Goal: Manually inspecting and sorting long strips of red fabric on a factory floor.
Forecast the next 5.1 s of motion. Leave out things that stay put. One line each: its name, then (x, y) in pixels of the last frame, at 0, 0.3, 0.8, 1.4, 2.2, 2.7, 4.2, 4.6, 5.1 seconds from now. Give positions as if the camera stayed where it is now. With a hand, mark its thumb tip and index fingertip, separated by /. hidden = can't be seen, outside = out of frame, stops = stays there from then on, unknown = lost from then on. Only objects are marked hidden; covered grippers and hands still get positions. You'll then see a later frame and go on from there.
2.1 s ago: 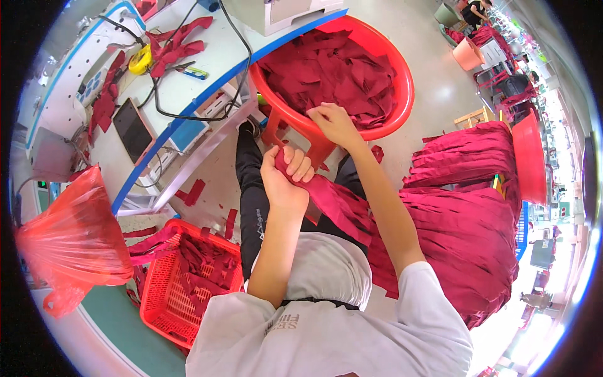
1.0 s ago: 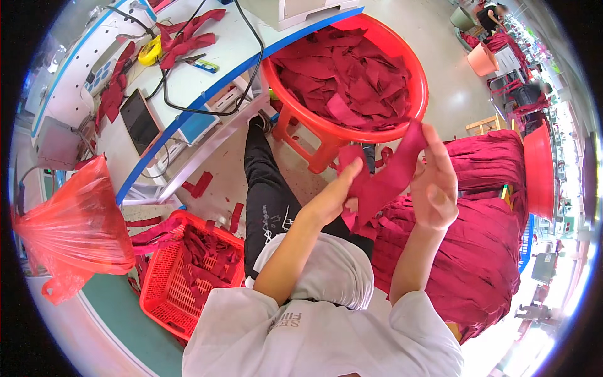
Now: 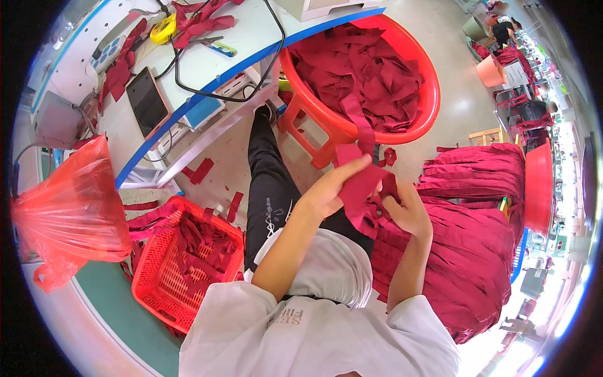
bundle of red fabric strips: (363, 219) (360, 214) (363, 214) (359, 212) (359, 211) (360, 213) (345, 197) (353, 200) (355, 199)
red fabric strip: (363, 179) (369, 171) (353, 169) (354, 155) (356, 156) (356, 156) hidden hidden hidden
left hand: (361, 153)/(377, 174) (341, 138)/(366, 158) (373, 164)/(379, 157) (368, 154)/(374, 165) (374, 156)/(381, 173) (376, 160)/(382, 173) (311, 132)/(310, 153) (316, 135)/(315, 155) (321, 135)/(321, 153)
right hand: (383, 192)/(376, 189) (394, 174)/(383, 183) (378, 160)/(370, 176) (369, 176)/(365, 188) (371, 188)/(368, 194) (370, 186)/(366, 190) (384, 229)/(384, 229) (387, 126)/(390, 119) (393, 125)/(405, 110)

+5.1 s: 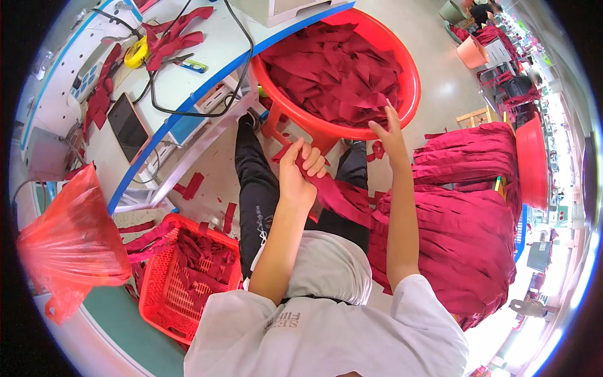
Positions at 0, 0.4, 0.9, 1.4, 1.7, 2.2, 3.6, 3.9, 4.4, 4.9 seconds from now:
bundle of red fabric strips: (342, 200) (345, 201) (370, 209) (359, 207) (357, 204) (357, 213) (330, 190) (337, 195) (347, 199) (345, 199)
red fabric strip: hidden (389, 141) (355, 183) (356, 194) (354, 186) (352, 163) (353, 234) (343, 219) (345, 215) (344, 214)
left hand: (302, 139)/(303, 158) (315, 144)/(316, 164) (338, 147)/(366, 166) (339, 150)/(343, 171) (332, 145)/(355, 169) (357, 154)/(380, 178) (278, 136)/(281, 155) (288, 138)/(290, 158) (298, 139)/(300, 159) (297, 139)/(298, 157)
right hand: (375, 120)/(387, 103) (419, 148)/(414, 140) (382, 237)/(378, 234) (370, 226)/(375, 235) (382, 211)/(379, 218) (368, 200)/(369, 185) (375, 301)/(376, 302) (377, 245)/(376, 244) (343, 109)/(342, 106) (336, 121)/(337, 120)

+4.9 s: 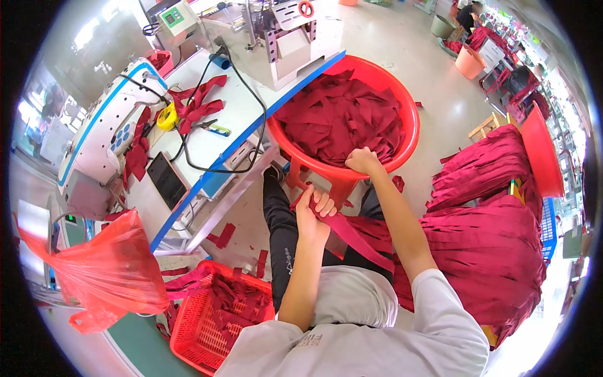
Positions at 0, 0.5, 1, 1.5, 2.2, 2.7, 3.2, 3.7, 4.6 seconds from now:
bundle of red fabric strips: (360, 232) (360, 233) (358, 238) (379, 243) (369, 229) (360, 228) (369, 232) (362, 231) (377, 229)
red fabric strip: hidden hidden (362, 131) (356, 209) (343, 180) (360, 249) (359, 234) (366, 229) (356, 233)
left hand: (312, 186)/(315, 201) (305, 184)/(303, 199) (309, 184)/(310, 199) (327, 186)/(351, 179) (342, 193)/(343, 205) (324, 192)/(326, 204) (344, 194)/(347, 208) (339, 191)/(342, 206) (329, 190)/(332, 207)
right hand: (348, 164)/(349, 164) (340, 160)/(345, 157) (360, 140)/(360, 137) (386, 210)/(375, 208) (413, 268)/(415, 267) (429, 320)/(426, 320) (392, 269)/(391, 264) (413, 285)/(408, 284) (350, 244)/(358, 230)

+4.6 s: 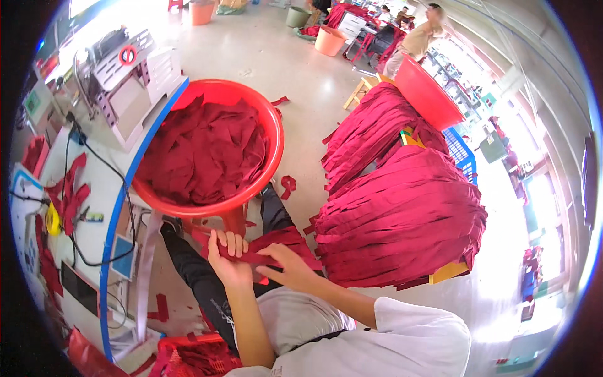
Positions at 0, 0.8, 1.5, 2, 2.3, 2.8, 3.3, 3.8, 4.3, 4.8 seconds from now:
bundle of red fabric strips: (278, 245) (270, 260) (270, 257) (274, 255) (275, 256) (277, 256) (268, 246) (257, 248) (251, 249) (265, 248)
red fabric strip: (259, 258) (230, 242) (240, 232) (238, 236) (237, 237) (250, 241) hidden hidden hidden hidden
left hand: (212, 231)/(223, 246) (234, 226)/(245, 228) (223, 231)/(247, 219) (249, 223)/(255, 215) (247, 222)/(255, 217) (235, 224)/(251, 218) (198, 234)/(208, 245) (201, 232)/(212, 241) (202, 231)/(210, 240) (196, 240)/(203, 248)
right hand: (261, 270)/(261, 253) (251, 235)/(251, 240) (247, 227)/(238, 225) (255, 227)/(253, 229) (257, 227)/(253, 229) (255, 238)/(250, 229) (320, 249)/(318, 235) (253, 165)/(251, 155) (246, 171)/(242, 155) (220, 154)/(218, 151)

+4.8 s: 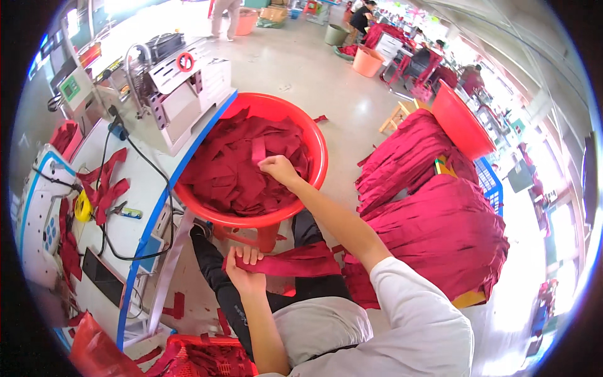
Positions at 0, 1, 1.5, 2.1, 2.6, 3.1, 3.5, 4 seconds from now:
bundle of red fabric strips: (300, 262) (291, 257) (317, 268) (310, 275) (321, 274) (318, 274) (320, 270) (321, 268)
red fabric strip: (258, 153) (299, 241) (286, 238) (296, 245) (297, 239) (294, 240) stops
left hand: (232, 247)/(239, 256) (284, 239)/(290, 252) (276, 243)/(286, 230) (262, 244)/(285, 233) (289, 235)/(304, 247) (289, 233)/(306, 234) (305, 237)/(309, 233) (295, 237)/(307, 236)
right hand: (262, 168)/(260, 164) (310, 275)/(302, 263) (298, 252)/(277, 234) (322, 256)/(302, 243) (318, 248)/(302, 231) (323, 256)/(307, 246) (315, 245)/(310, 236) (314, 252)/(312, 236)

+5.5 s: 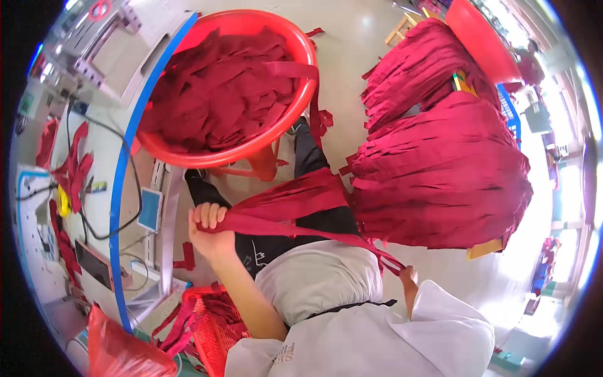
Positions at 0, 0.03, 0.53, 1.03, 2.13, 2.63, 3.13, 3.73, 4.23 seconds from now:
bundle of red fabric strips: (292, 200) (292, 200) (294, 191) (299, 227) (313, 189) (310, 226) (303, 215) (311, 217) (316, 199)
red fabric strip: (301, 231) (301, 233) (299, 235) (296, 277) (318, 218) hidden hidden hidden hidden
red fabric strip: (314, 90) (314, 90) (314, 90) (308, 112) (388, 116) (251, 229) (205, 242) (217, 260) (348, 219)
left hand: (192, 206)/(199, 221) (189, 208)/(195, 223) (182, 202)/(188, 219) (194, 246)/(199, 256) (235, 164)/(247, 190) (288, 175)/(300, 187) (268, 174)/(288, 166) (282, 177)/(296, 174) (237, 177)/(254, 196)
right hand: (399, 268)/(403, 268) (400, 271)/(404, 272) (341, 167)/(340, 163) (305, 133)/(310, 137) (424, 126)/(429, 102) (297, 168)/(287, 139) (294, 193)/(287, 166) (308, 188)/(309, 176) (333, 225)/(334, 207)

